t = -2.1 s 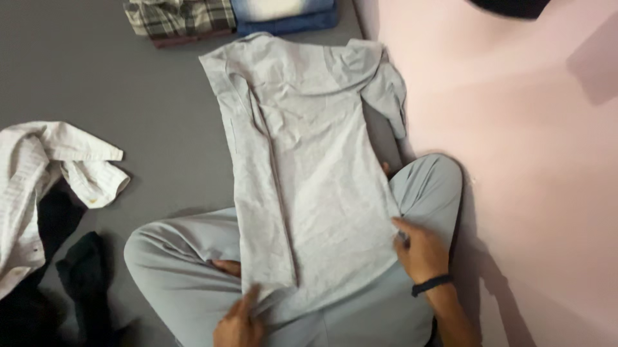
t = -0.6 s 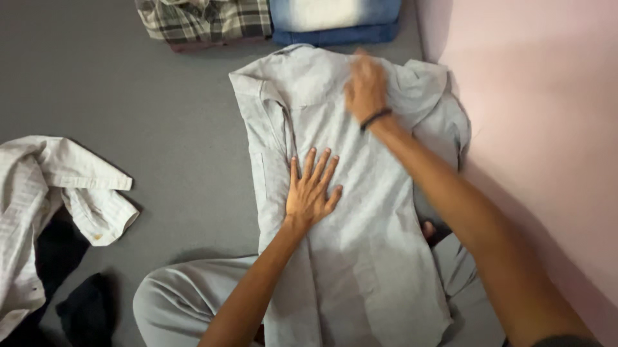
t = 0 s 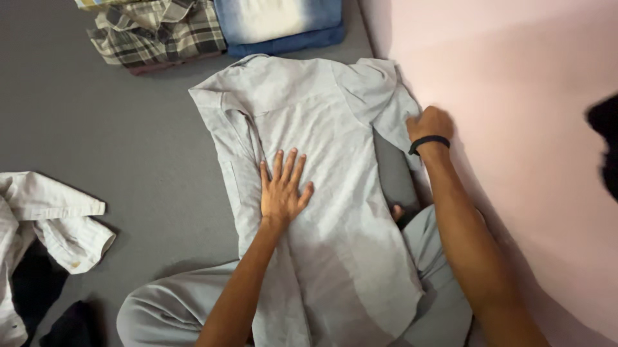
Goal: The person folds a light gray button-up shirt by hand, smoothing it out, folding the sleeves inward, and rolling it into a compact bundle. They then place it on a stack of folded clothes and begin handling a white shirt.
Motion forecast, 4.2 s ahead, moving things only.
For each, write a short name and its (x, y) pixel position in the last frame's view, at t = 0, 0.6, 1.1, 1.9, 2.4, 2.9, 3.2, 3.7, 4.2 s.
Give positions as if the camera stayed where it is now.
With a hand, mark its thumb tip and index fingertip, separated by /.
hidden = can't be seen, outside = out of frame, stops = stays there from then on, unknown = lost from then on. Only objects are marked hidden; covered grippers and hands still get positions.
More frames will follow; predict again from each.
light gray button-up shirt: (314, 198) (307, 218) (305, 210) (314, 224) (315, 229) (312, 221) (316, 217) (310, 190) (310, 194)
left hand: (310, 183)/(302, 154) (320, 178)/(313, 165) (366, 200)/(343, 188) (371, 218)/(380, 210) (387, 223)/(401, 218) (402, 225)/(410, 229) (350, 125)/(343, 124) (329, 80)/(328, 55) (314, 64)/(309, 56)
right hand: (408, 119)/(422, 123) (373, 158)/(387, 146) (387, 210)/(404, 180) (395, 263)/(396, 249) (413, 254)/(441, 216) (430, 233)/(426, 225) (513, 247)/(529, 222) (474, 231)/(485, 218) (548, 82)/(561, 71)

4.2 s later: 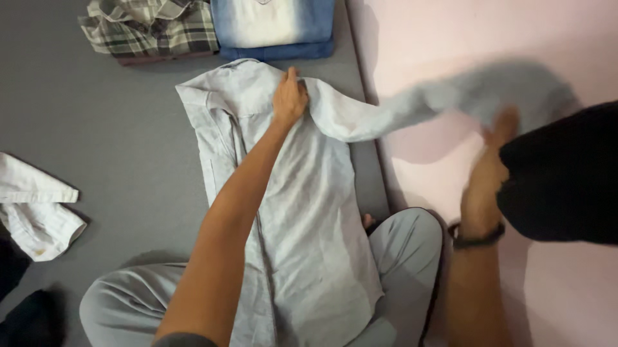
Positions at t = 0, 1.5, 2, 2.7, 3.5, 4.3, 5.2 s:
light gray button-up shirt: (285, 202) (281, 193) (273, 204) (278, 224) (284, 213) (283, 209) (272, 212)
left hand: (301, 79)/(298, 71) (314, 75)/(314, 75) (324, 77)/(323, 75) (180, 83)/(212, 68) (248, 118)/(247, 110) (288, 97)/(284, 91) (156, 197)/(136, 199)
right hand: (497, 123)/(507, 115) (569, 131)/(572, 127) (538, 93)/(513, 111) (261, 160)/(264, 142) (293, 143)/(298, 136) (290, 158)/(295, 150) (286, 171)/(295, 155)

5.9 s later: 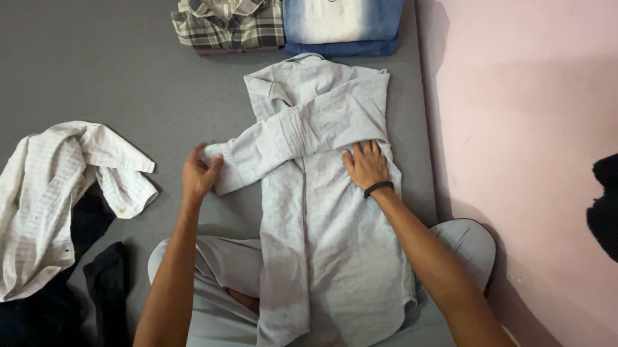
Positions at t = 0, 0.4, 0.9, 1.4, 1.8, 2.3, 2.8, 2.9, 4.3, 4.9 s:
light gray button-up shirt: (328, 193) (330, 192) (330, 193) (331, 197) (330, 193) (331, 202) (327, 198) (329, 202) (341, 223) (337, 198)
left hand: (219, 156)/(207, 148) (212, 152)/(206, 158) (233, 158)/(225, 166) (185, 149)/(175, 154) (191, 141)/(179, 143) (188, 154)/(175, 154) (177, 143)/(165, 145) (177, 141)/(165, 144) (369, 256)/(391, 246) (367, 119)/(381, 111)
right hand: (346, 153)/(355, 140) (345, 154)/(355, 142) (345, 154)/(355, 141) (348, 154)/(362, 142) (358, 125)/(361, 111) (352, 115)/(363, 90) (389, 233)/(402, 228) (389, 242)/(403, 231) (417, 223)/(390, 219) (404, 260)/(410, 264)

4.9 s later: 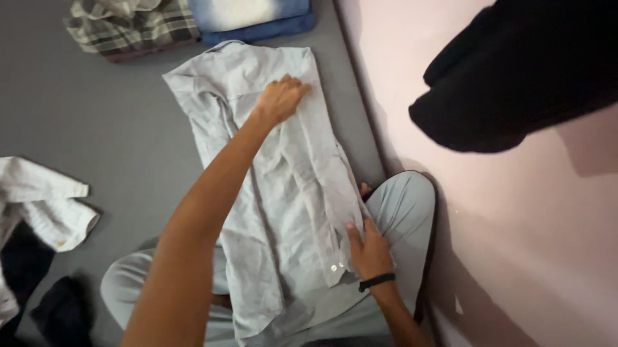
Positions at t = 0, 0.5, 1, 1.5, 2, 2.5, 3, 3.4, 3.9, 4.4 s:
light gray button-up shirt: (280, 181) (285, 174) (282, 172) (282, 174) (278, 179) (279, 183) (280, 183) (260, 187) stops
left hand: (296, 99)/(308, 89) (317, 87)/(322, 73) (351, 180)/(354, 155) (356, 245)/(353, 220) (350, 154)/(331, 137) (319, 101)/(318, 77) (285, 87)/(275, 68) (241, 103)/(227, 81) (244, 110)/(243, 93) (278, 116)/(270, 88)
right hand: (351, 226)/(359, 229) (361, 234)/(370, 245) (367, 237)/(383, 231) (367, 241)/(375, 247) (356, 256)/(366, 249) (357, 257)/(367, 246) (350, 276)/(346, 252) (313, 296)/(297, 273) (303, 307)/(286, 285) (305, 319)/(286, 305)

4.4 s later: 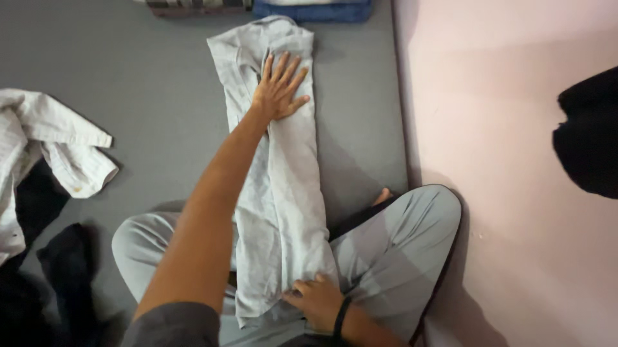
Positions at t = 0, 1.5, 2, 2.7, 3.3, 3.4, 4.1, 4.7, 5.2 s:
light gray button-up shirt: (278, 169) (271, 183) (272, 186) (273, 166) (278, 170) (278, 172) (288, 169) (295, 164) (298, 165)
left hand: (307, 102)/(305, 72) (236, 318)/(233, 304) (255, 344)/(257, 331) (240, 134)/(245, 123) (284, 61)/(270, 55) (289, 62)/(274, 54) (323, 49)/(315, 49) (330, 47)/(324, 38) (330, 48)/(326, 44)
right hand: (300, 310)/(283, 293) (334, 298)/(325, 273) (330, 337)/(316, 310) (273, 207)/(280, 186) (270, 180)/(296, 144) (269, 186)/(286, 152) (335, 181)/(343, 166) (341, 210)/(337, 195) (348, 237)/(340, 226)

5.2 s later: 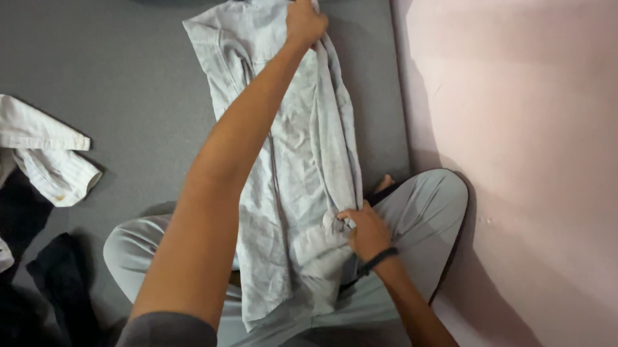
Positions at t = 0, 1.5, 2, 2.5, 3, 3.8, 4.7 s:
left hand: (319, 16)/(314, 11) (315, 17)/(310, 14) (350, 171)/(329, 149) (367, 273)/(373, 272) (351, 83)/(342, 55) (335, 87)/(334, 78) (335, 43)/(333, 35)
right hand: (355, 228)/(345, 217) (393, 247)/(376, 213) (391, 248)/(376, 225) (371, 248)/(399, 216) (376, 253)/(377, 228) (378, 256)/(378, 231) (385, 258)/(375, 242)

